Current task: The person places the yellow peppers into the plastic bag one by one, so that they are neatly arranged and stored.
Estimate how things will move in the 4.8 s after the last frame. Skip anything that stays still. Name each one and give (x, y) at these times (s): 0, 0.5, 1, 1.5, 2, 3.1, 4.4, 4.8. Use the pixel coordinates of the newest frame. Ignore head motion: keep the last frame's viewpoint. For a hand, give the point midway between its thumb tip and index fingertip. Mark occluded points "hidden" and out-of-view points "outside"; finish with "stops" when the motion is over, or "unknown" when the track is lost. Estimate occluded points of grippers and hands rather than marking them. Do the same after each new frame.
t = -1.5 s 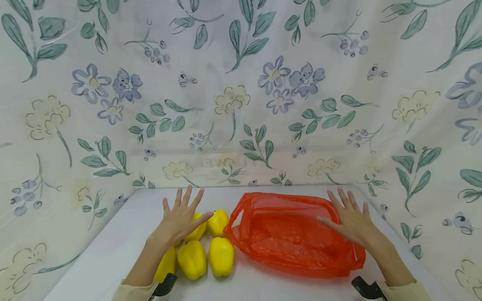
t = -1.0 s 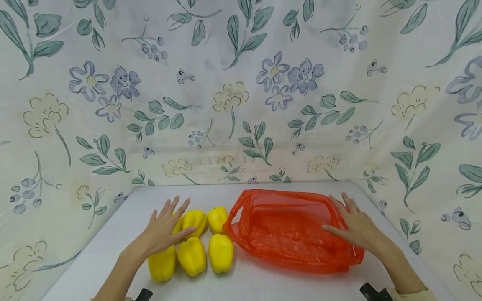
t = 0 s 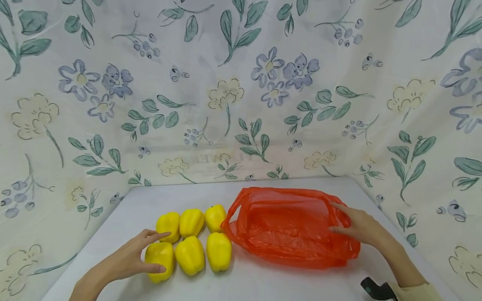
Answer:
yellow bell pepper: (160, 262) (160, 262) (160, 259) (160, 257) (162, 244) (210, 212) (276, 211) (290, 214)
left hand: (164, 252) (158, 259) (156, 259) (158, 257) (159, 244) (208, 212) (274, 212) (289, 215)

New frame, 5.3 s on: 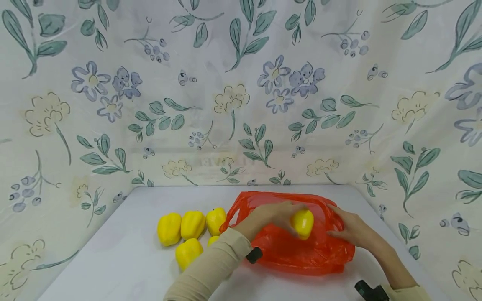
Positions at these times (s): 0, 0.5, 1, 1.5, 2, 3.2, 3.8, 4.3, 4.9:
yellow bell pepper: (302, 223) (309, 222) (312, 222) stops
left hand: (301, 224) (307, 222) (311, 223) (312, 223) (290, 211) (201, 229) (189, 252) stops

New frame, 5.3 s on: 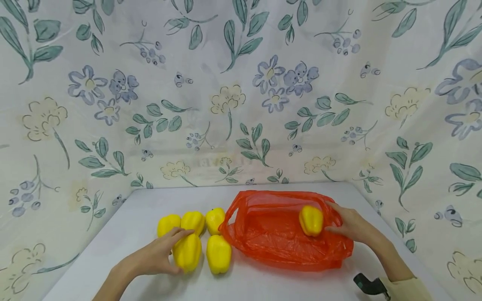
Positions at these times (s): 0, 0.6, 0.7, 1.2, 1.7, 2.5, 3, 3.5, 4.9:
yellow bell pepper: (188, 252) (191, 229) (194, 225) (221, 215) (250, 215) (276, 219) (282, 217) (287, 218) (286, 217)
left hand: (185, 251) (190, 229) (193, 225) (219, 215) (248, 216) (274, 219) (280, 217) (285, 217) (269, 210)

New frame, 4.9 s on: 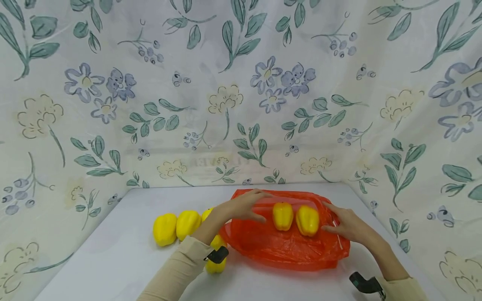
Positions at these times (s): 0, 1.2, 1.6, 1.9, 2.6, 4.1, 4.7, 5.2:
yellow bell pepper: (216, 255) (216, 255) (216, 255) (216, 255) (214, 256) (216, 248) (205, 234) (215, 227)
left hand: (265, 210) (211, 216) (206, 232) (206, 241) (208, 250) (205, 244) (195, 229) (206, 220)

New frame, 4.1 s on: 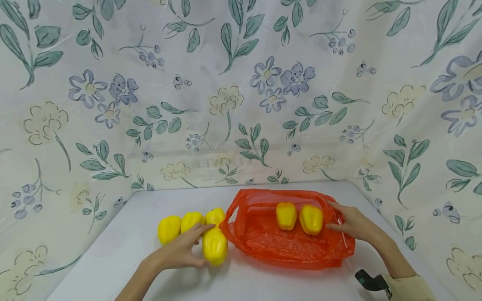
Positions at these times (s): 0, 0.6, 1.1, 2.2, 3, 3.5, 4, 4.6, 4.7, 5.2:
yellow bell pepper: (215, 246) (206, 229) (216, 221) (258, 216) (266, 216) stops
left hand: (209, 245) (198, 229) (209, 221) (252, 215) (260, 215) (259, 215) (259, 214) (258, 211) (258, 211) (253, 212)

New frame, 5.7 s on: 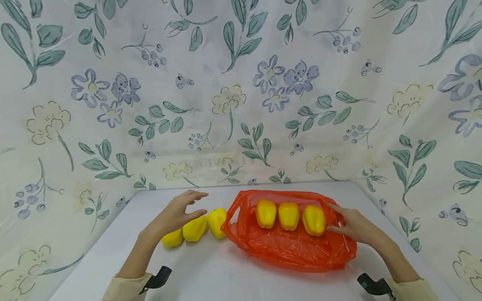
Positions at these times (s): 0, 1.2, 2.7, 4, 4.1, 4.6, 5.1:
yellow bell pepper: (172, 237) (172, 229) (169, 225) (201, 194) (206, 192) (227, 186) (244, 187)
left hand: (203, 205) (173, 228) (169, 223) (201, 194) (205, 192) (226, 184) (243, 185)

